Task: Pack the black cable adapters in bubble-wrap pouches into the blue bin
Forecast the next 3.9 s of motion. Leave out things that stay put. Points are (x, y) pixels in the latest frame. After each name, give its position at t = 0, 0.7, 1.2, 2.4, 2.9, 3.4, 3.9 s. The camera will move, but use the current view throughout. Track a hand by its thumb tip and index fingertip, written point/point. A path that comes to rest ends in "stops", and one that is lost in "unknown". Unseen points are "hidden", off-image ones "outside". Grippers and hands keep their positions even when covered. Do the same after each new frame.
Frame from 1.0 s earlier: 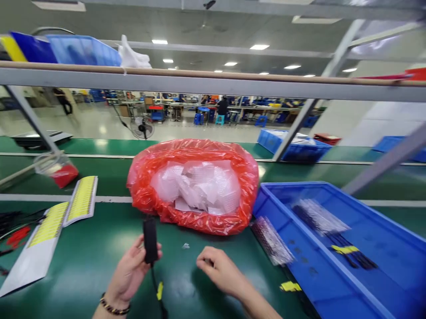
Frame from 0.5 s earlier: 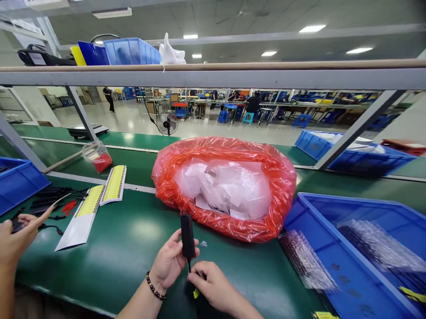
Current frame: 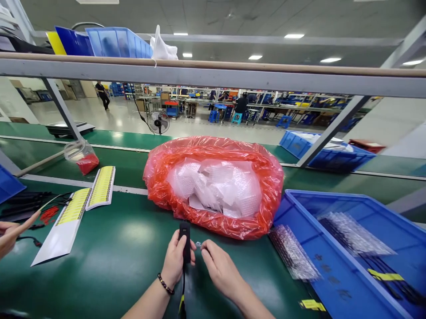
left hand: (187, 234)/(187, 238) (191, 242)/(191, 238) (190, 242)/(190, 238) stops
right hand: (202, 248)/(202, 256) (195, 235)/(196, 246) (193, 234)/(195, 246) (192, 234)/(194, 246) (192, 234)/(194, 246) (192, 235)/(194, 247) (192, 236)/(196, 249)

